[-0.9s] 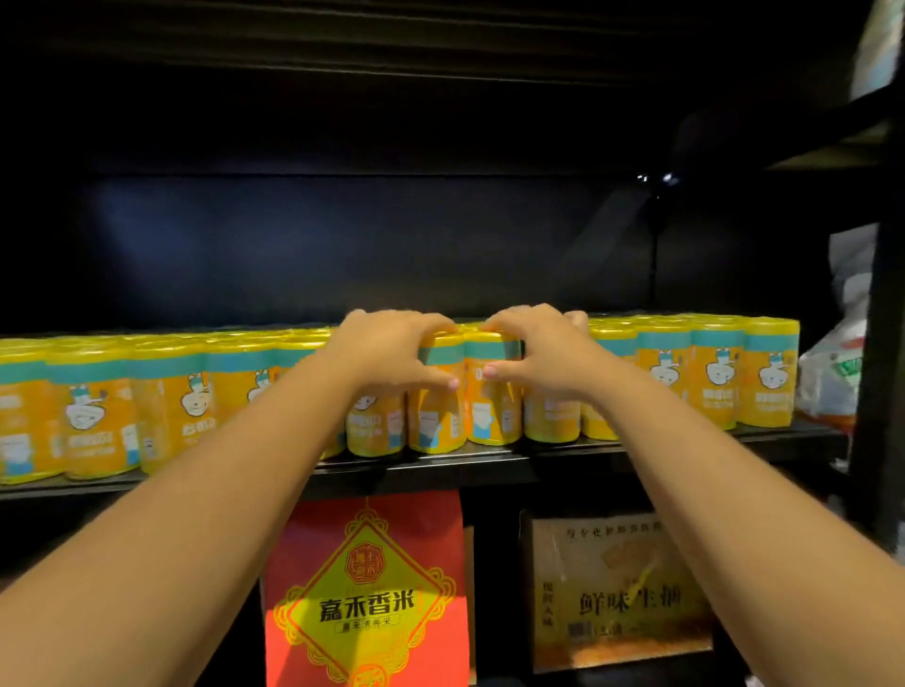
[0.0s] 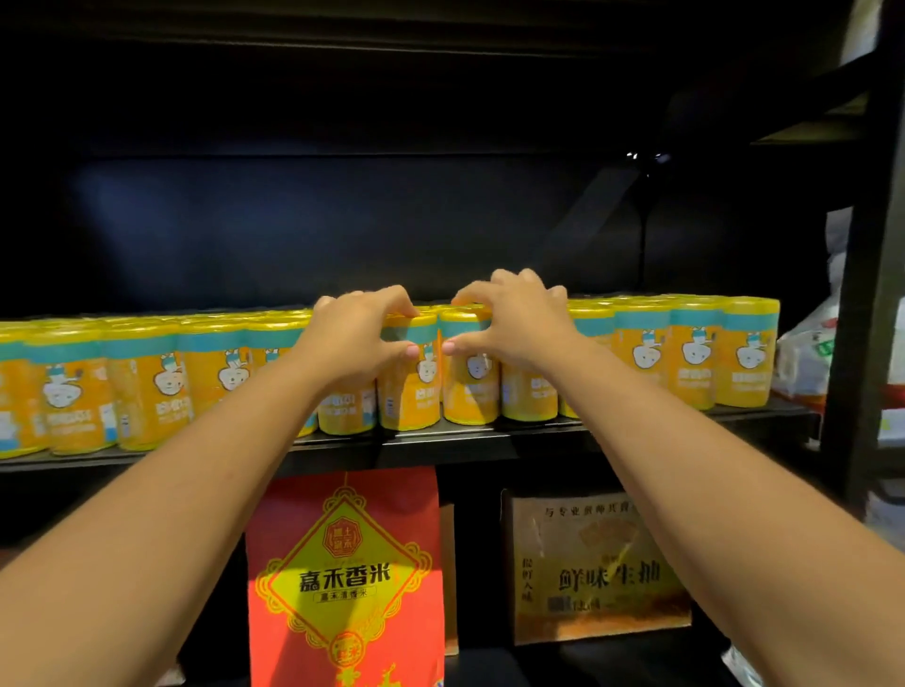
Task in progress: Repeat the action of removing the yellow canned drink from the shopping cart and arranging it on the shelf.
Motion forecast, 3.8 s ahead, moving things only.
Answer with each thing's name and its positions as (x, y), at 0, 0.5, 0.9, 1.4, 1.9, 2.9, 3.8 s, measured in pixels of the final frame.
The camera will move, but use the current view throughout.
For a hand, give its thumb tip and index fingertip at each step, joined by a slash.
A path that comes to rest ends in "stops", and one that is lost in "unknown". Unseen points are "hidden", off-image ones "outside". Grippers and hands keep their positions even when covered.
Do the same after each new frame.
left hand: (422, 343)/(411, 310) (253, 317)/(246, 300) (118, 368)/(129, 312) outside/(1, 318) outside outside outside
right hand: (440, 337)/(455, 295) (430, 312)/(438, 276) (252, 358)/(261, 304) (96, 355)/(122, 311) outside outside outside

